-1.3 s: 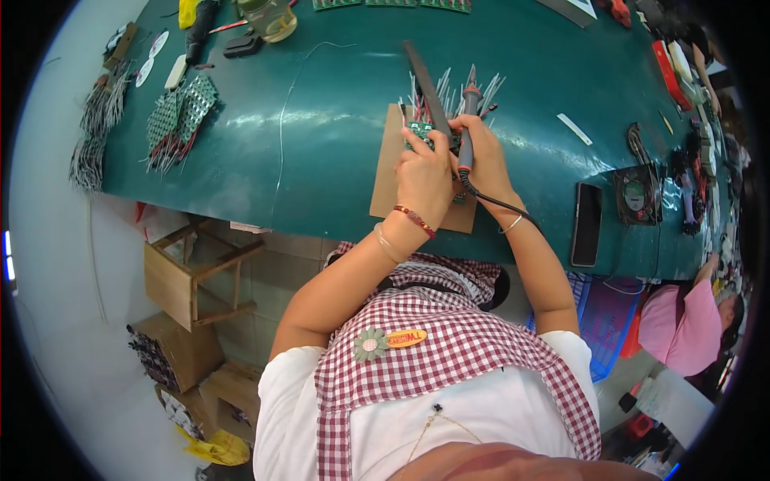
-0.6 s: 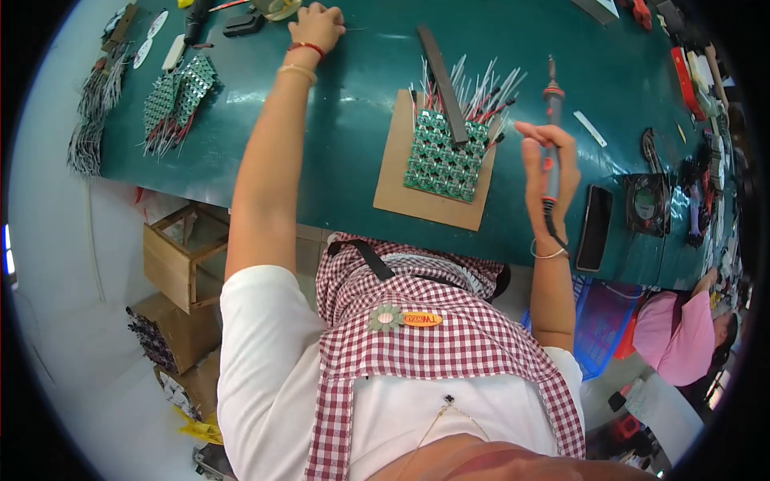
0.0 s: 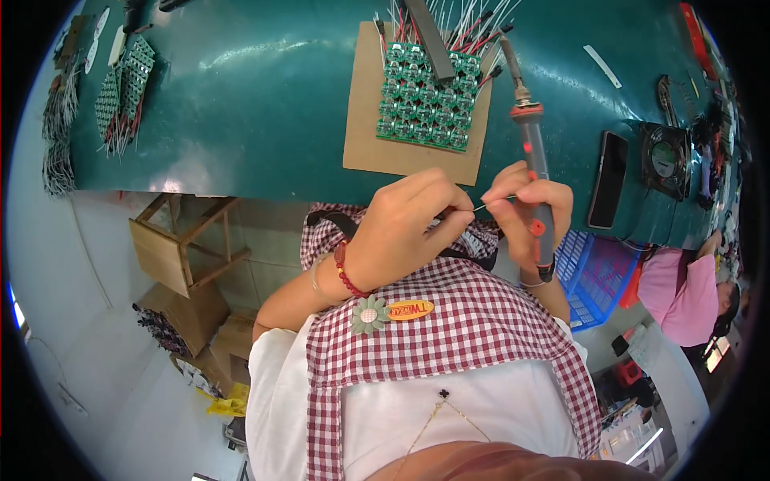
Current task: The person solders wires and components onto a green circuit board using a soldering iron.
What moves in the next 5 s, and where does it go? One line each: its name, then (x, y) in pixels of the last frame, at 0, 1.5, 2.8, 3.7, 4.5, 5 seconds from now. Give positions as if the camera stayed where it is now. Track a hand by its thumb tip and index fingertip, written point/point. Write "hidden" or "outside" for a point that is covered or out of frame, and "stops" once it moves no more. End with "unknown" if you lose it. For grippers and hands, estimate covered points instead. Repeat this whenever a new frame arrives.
grey and red soldering iron: (531, 147) (546, 153) (541, 152) (544, 148) (547, 148) (520, 147)
thin silver solder wire: (474, 209) (436, 168) (429, 159) (429, 159) (421, 155) (411, 151)
left hand: (462, 213)/(455, 210) (417, 180)/(417, 180) (411, 176)/(409, 177) (412, 174)/(411, 175) (405, 171)/(402, 171) (401, 166)/(399, 165)
right hand: (486, 208)/(518, 193) (558, 146)/(546, 144) (555, 146)/(542, 142) (557, 146)/(545, 137) (560, 149)/(551, 137) (526, 145)/(518, 136)

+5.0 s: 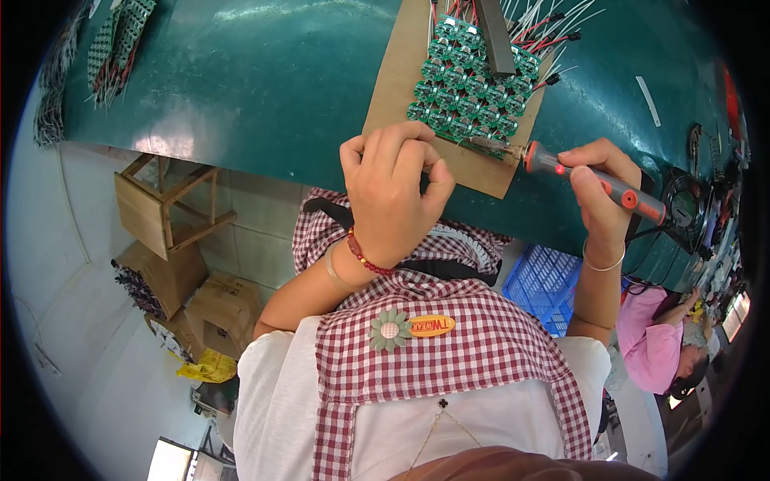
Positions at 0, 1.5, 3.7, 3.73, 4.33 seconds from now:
grey and red soldering iron: (568, 172) (556, 162) (498, 220) stops
thin silver solder wire: (450, 150) (436, 141) (409, 123) (408, 122) (435, 131)
left hand: (428, 161)/(427, 161) (419, 148)/(416, 149) (396, 127)/(387, 129) (394, 127)/(385, 130) (419, 132)/(407, 144)
right hand: (575, 172)/(567, 159) (566, 160)/(556, 151) (488, 238)/(499, 215) (493, 241)/(503, 218) (510, 236)/(515, 216)

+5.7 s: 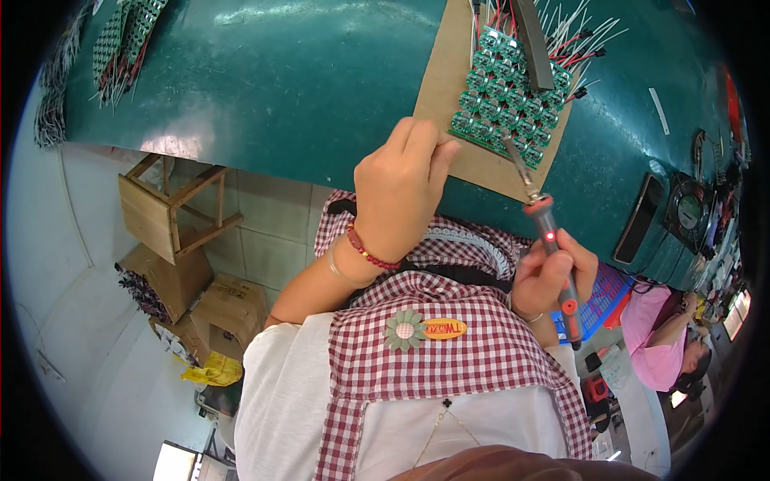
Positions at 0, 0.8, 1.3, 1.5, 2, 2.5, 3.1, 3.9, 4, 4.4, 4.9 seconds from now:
grey and red soldering iron: (550, 234) (543, 232) (546, 237) (538, 233) (562, 240) (547, 237) (554, 237) (555, 243) (553, 243) (556, 245) (560, 249)
thin silver solder wire: (463, 141) (482, 148) (478, 149) (477, 150) (481, 155) (493, 154) (491, 154) (509, 160) stops
left hand: (452, 146)/(435, 149) (472, 154)/(459, 160) (465, 155)/(459, 158) (471, 156)/(460, 157) (467, 161)/(459, 161) (486, 164)/(473, 163) (478, 159)/(471, 160) (494, 166)/(490, 167) stops
right hand: (553, 254)/(555, 230) (552, 243)/(551, 226) (559, 255)/(558, 236) (548, 247)/(547, 229) (578, 264)/(577, 242) (557, 250)/(556, 234) (560, 251)/(562, 234) (564, 256)/(564, 240) (560, 255)/(562, 241) (560, 257)/(566, 244) (563, 262)/(571, 245)

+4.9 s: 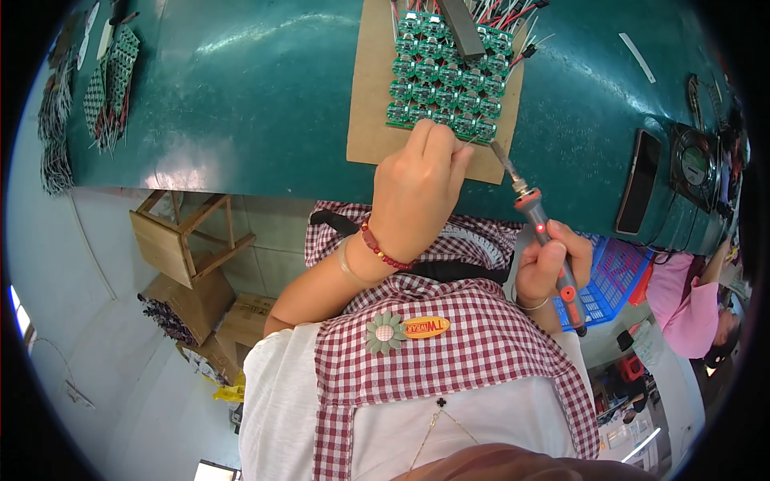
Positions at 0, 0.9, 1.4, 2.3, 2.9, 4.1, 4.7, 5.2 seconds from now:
grey and red soldering iron: (541, 228) (617, 154) (604, 134) (554, 203) (582, 167) (582, 129) (567, 116) (577, 119)
thin silver solder wire: (468, 142) (443, 153) (439, 148) (445, 142) (435, 144) (448, 134) (441, 131) (435, 129)
left hand: (461, 151)/(450, 153) (428, 160)/(420, 168) (421, 159)/(410, 168) (427, 153)/(417, 161) (419, 154)/(412, 161) (430, 139)/(425, 147) unknown
right hand: (545, 242)/(554, 222) (639, 148)/(621, 147) (621, 118)/(602, 123) (568, 206)/(557, 185) (596, 156)/(584, 155) (591, 110)/(579, 119) (577, 95)/(564, 107) (583, 98)/(570, 108)

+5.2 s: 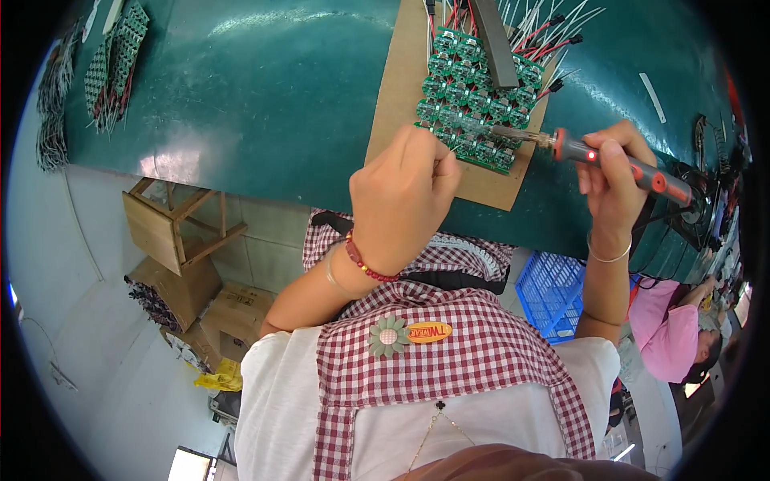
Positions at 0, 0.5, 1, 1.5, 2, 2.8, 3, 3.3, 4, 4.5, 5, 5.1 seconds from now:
grey and red soldering iron: (593, 158) (583, 158) (577, 149) (568, 148) (591, 151) (550, 148) (551, 147) (563, 150) (590, 168) (514, 208) (505, 210) (539, 207)
thin silver solder wire: (455, 149) (463, 144) (439, 139) (444, 134) (434, 131) (431, 124) (431, 123) (423, 124) (398, 134) (418, 127) (421, 122) (400, 126)
left hand: (438, 154)/(434, 160) (450, 148)/(442, 155) (430, 143)/(420, 149) (434, 141)/(422, 146) (425, 141)/(416, 140) (419, 133)/(407, 136) (416, 129)/(409, 131) (407, 131)/(403, 129) (386, 138)/(373, 137) (407, 131)/(387, 137) (409, 127)/(393, 130) (390, 134)/(382, 134)
right hand: (602, 139)/(587, 146) (596, 140)/(581, 148) (592, 130)/(575, 137) (581, 128)/(565, 135) (606, 140)/(588, 137) (551, 144)/(547, 134) (553, 144)/(549, 133) (567, 142)/(563, 132) (610, 197)/(599, 155) (493, 213)/(519, 194) (491, 215)/(511, 195) (518, 223)/(543, 197)

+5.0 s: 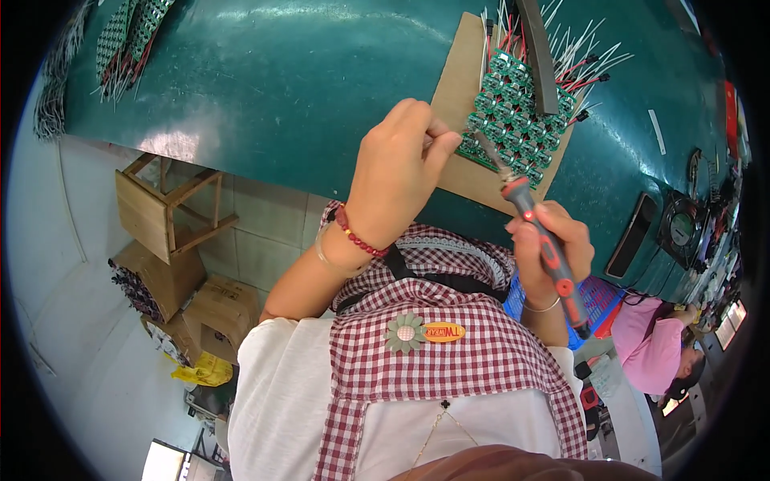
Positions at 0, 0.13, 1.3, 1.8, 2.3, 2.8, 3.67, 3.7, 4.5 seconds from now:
grey and red soldering iron: (533, 221) (565, 220) (543, 226) (540, 227) (555, 236) (551, 234) (558, 241) stops
thin silver solder wire: (462, 132) (444, 133) (459, 149) (463, 146) (464, 147) (486, 154) (506, 156) stops
left hand: (450, 136)/(436, 136) (434, 140)/(427, 139) (440, 155)/(429, 160) (442, 152)/(431, 157) (448, 153)/(435, 157) (470, 160)/(461, 160) (493, 161)/(485, 164) stops
right hand: (518, 225)/(540, 208) (545, 233)/(569, 212) (531, 227)/(545, 209) (529, 225)/(541, 209) (545, 240)/(559, 223) (545, 230)/(556, 215) (555, 239)/(564, 227) stops

